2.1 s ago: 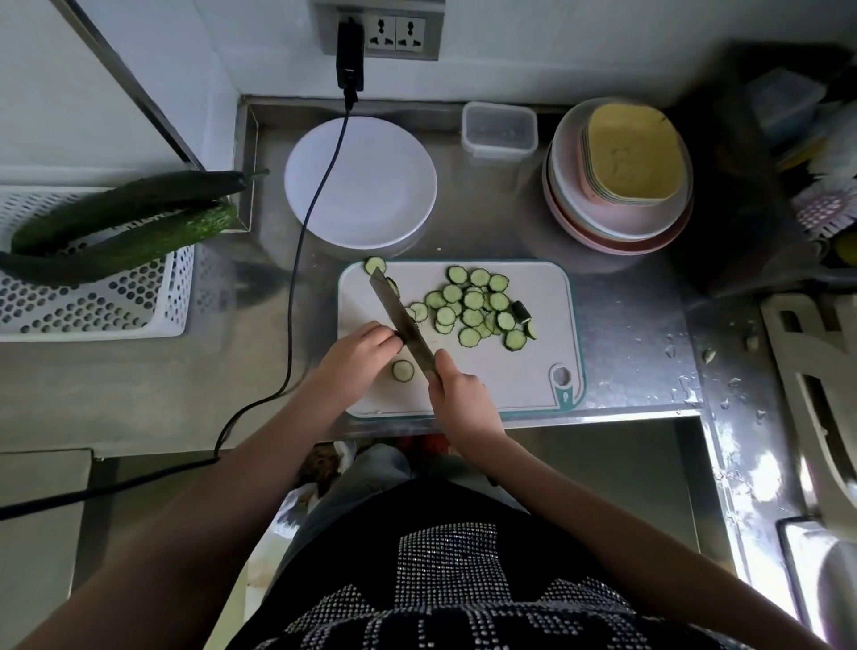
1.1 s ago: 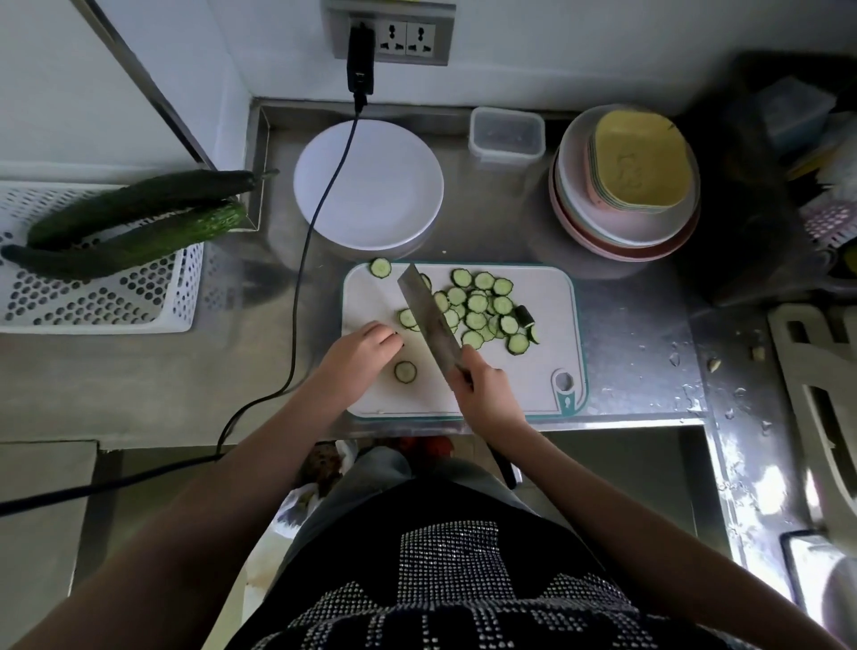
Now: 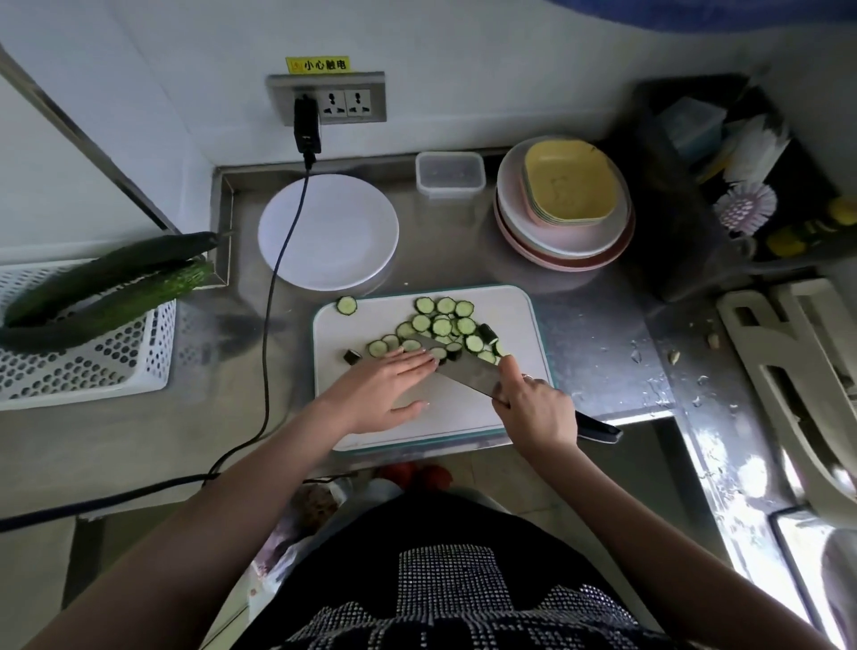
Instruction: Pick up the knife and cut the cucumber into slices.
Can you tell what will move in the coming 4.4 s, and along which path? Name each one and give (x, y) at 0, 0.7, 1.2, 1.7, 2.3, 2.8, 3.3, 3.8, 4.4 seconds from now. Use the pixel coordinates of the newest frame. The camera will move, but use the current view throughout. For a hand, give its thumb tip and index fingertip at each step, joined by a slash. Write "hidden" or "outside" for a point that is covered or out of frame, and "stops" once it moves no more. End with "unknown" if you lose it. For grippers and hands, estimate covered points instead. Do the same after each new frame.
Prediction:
kitchen knife with black handle: (478, 377) (490, 386) (493, 386) (537, 354) (533, 343) (441, 353) (471, 380) (457, 381) (452, 389)
small cucumber stub: (352, 358) (352, 358) (352, 358) (352, 358) (354, 354) (401, 369) (449, 396) stops
left hand: (427, 399)/(433, 358) (378, 368)/(422, 335) (454, 375)/(452, 338) (405, 398)/(398, 358) (350, 366)/(357, 349) (401, 384)/(399, 369) (445, 408)/(443, 397) stops
right hand: (510, 385)/(511, 369) (522, 390)/(526, 380) (531, 418)/(531, 385) (558, 382)/(577, 373) (539, 376)/(551, 368) (459, 388)/(455, 380) (482, 425)/(481, 431) (476, 428)/(475, 432) (475, 436)/(473, 434)

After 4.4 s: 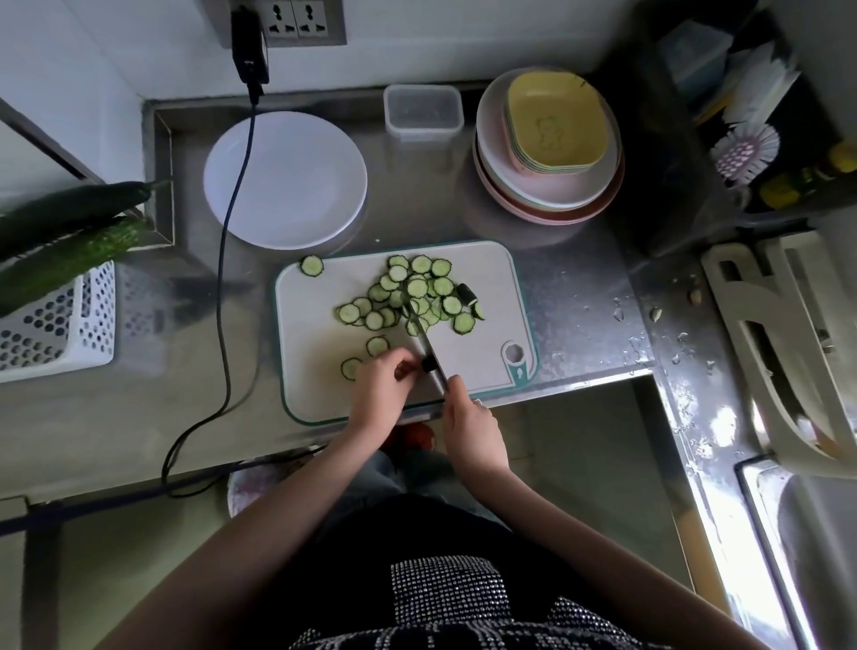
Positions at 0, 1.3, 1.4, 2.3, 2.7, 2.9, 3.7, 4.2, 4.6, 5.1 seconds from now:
kitchen knife with black handle: (428, 355) (410, 364) (410, 364) (454, 334) (495, 319) (488, 315) (532, 331) (531, 342) (519, 332) (491, 297)
dark cucumber end piece: (465, 293) (465, 293) (465, 293) (465, 293) (465, 293) (466, 295) (470, 300) (503, 279) stops
small cucumber stub: (426, 363) (409, 378) (410, 378) (400, 323) hidden hidden hidden hidden hidden hidden
left hand: (418, 371)/(417, 364) (407, 387)/(394, 379) (406, 390)/(396, 380) (391, 333)/(391, 319) (441, 265)/(452, 269) (444, 260)/(484, 280) (469, 304)/(475, 289) (501, 284)/(505, 274) (377, 268)/(402, 232) (299, 283)/(300, 259)
right hand: (453, 403)/(450, 401) (444, 411)/(441, 406) (447, 411)/(442, 409) (478, 375)/(484, 386) (502, 333)/(514, 351) (498, 333)/(509, 349) (534, 345)/(535, 352) (535, 364)/(535, 379) (525, 365)/(524, 380) (500, 329)/(499, 343)

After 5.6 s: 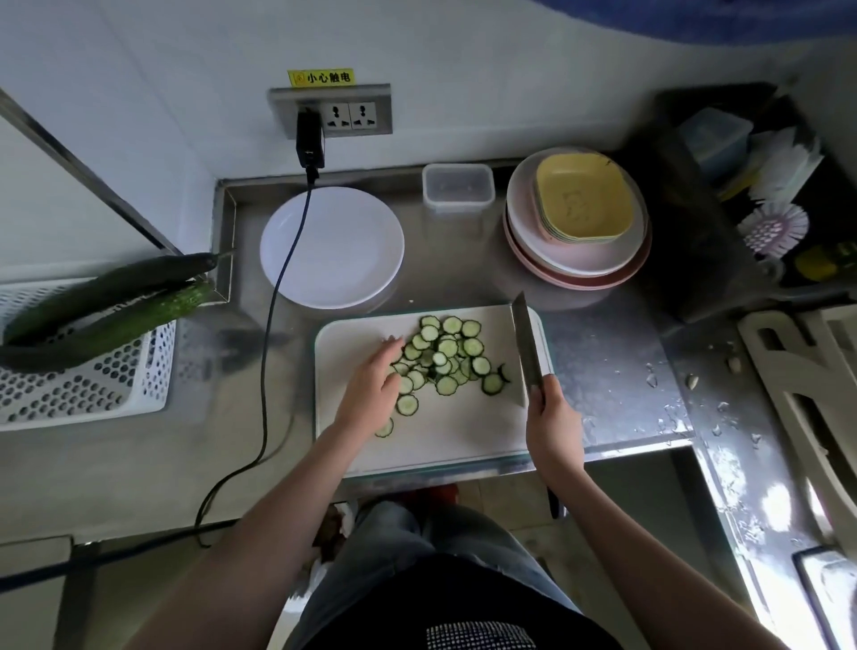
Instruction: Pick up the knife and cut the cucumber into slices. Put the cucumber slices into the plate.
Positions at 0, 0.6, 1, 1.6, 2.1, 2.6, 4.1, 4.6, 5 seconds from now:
kitchen knife with black handle: (528, 355) (515, 359) (508, 363) (499, 369) (497, 370) (492, 383) (427, 267) (440, 273) (495, 343)
white round plate: (332, 247) (332, 247) (364, 260) (379, 263) stops
pile of cucumber slices: (446, 354) (446, 354) (446, 354) (446, 354) (446, 354) (450, 349) (373, 243) (369, 256) (369, 256)
left hand: (390, 371)/(401, 334) (339, 303)/(335, 274) (369, 321)/(390, 299) (428, 378)/(404, 347) (470, 378)/(445, 330) (492, 371)/(471, 341) (379, 252)/(380, 234) (360, 253)/(370, 209) (387, 367)/(379, 349)
right hand: (539, 388)/(535, 399) (526, 383)/(526, 398) (518, 388)/(516, 403) (512, 389)/(515, 410) (508, 394)/(510, 409) (492, 406)/(499, 424) (440, 285)/(441, 301) (455, 295)/(457, 312) (512, 366)/(507, 383)

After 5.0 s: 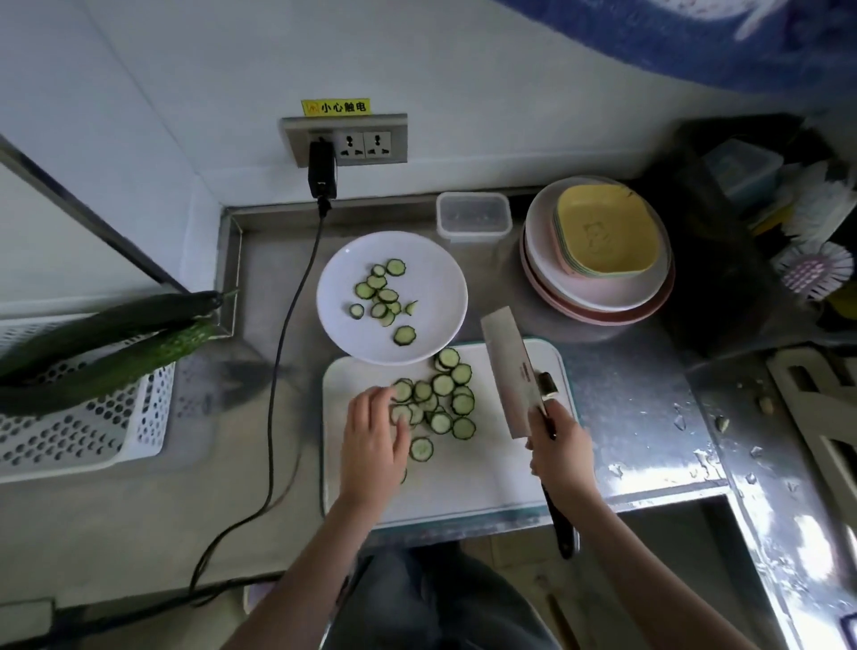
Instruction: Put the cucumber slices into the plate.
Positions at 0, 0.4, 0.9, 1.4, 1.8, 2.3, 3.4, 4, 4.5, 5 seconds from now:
kitchen knife with black handle: (516, 385) (499, 392) (488, 413) (492, 432) (499, 421) (434, 324) (508, 419) (479, 435) (471, 436) (483, 421)
left hand: (401, 411)/(392, 390) (444, 446)/(393, 395) (467, 431)/(411, 356) (485, 399)/(462, 362) (492, 376)/(479, 339) (374, 312)/(377, 287) (434, 476)/(391, 434) (376, 483)/(397, 433) (455, 419)/(433, 391) (473, 395)/(452, 356)
right hand: (535, 410)/(530, 428) (516, 414)/(520, 434) (509, 435)/(513, 453) (503, 448)/(508, 468) (506, 437)/(506, 461) (453, 339)/(454, 356) (529, 440)/(529, 466) (493, 457)/(495, 482) (481, 464)/(481, 492) (486, 442)/(485, 472)

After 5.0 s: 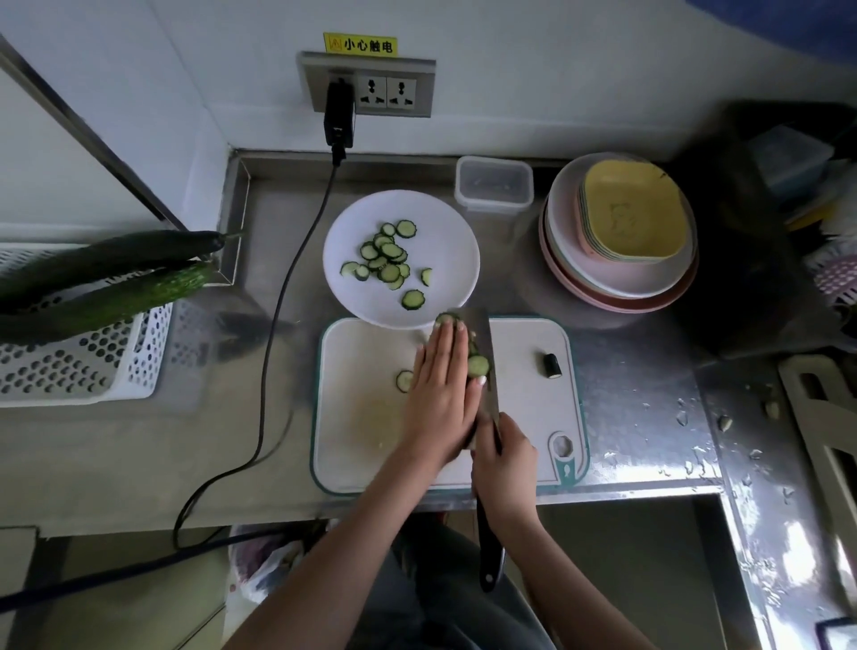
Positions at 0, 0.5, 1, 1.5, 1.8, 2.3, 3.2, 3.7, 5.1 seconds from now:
kitchen knife with black handle: (483, 395) (450, 285) (466, 290) (504, 382) (499, 391) (492, 406) (428, 412) (436, 293) (495, 371)
left hand: (476, 368)/(458, 327) (402, 263)/(390, 231) (413, 277)/(408, 247) (420, 430)/(400, 395) (409, 397)/(395, 365) (430, 402)/(436, 371) (405, 412)/(411, 372) (400, 268)/(404, 221) (353, 294)/(347, 306)
right hand: (484, 416)/(480, 447) (460, 299)/(452, 321) (479, 305)/(473, 327) (518, 399)/(514, 424) (516, 409)/(517, 440) (508, 428)/(506, 456) (435, 438)/(435, 472) (450, 307)/(445, 333) (504, 385)/(493, 410)

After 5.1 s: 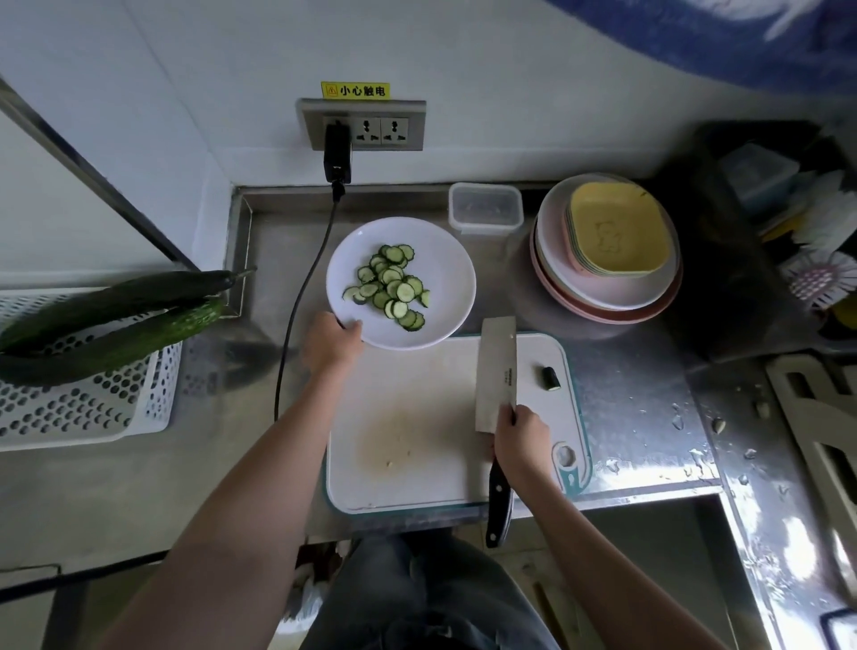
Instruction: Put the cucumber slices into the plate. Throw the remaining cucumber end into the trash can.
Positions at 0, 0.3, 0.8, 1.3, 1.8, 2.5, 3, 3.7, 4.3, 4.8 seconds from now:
kitchen knife with black handle: (497, 386) (479, 387) (480, 387) (574, 394) (524, 390) (467, 401) (419, 417) (435, 449) (437, 452) (483, 398)
white round plate: (400, 283) (387, 278) (387, 270) stops
pile of cucumber slices: (388, 284) (372, 278) (374, 266) stops
dark cucumber end piece: (550, 378) (550, 378) (550, 378) (550, 378) (511, 386) (388, 435) stops
left hand: (356, 319)/(351, 331) (328, 296)/(329, 290) (329, 297)/(332, 279) (352, 417)/(334, 389) (354, 432)/(333, 396) (350, 484)/(344, 478) (366, 485)/(346, 489) (344, 475)/(344, 484) (332, 481)/(349, 479) (328, 476)/(350, 468)
right hand: (506, 400)/(497, 424) (498, 399)/(499, 421) (481, 411)/(505, 397) (588, 431)/(584, 433) (554, 443)/(545, 434) (499, 434)/(491, 431) (468, 449)/(456, 440) (469, 499)/(460, 483) (475, 494)/(467, 483) (504, 439)/(500, 415)

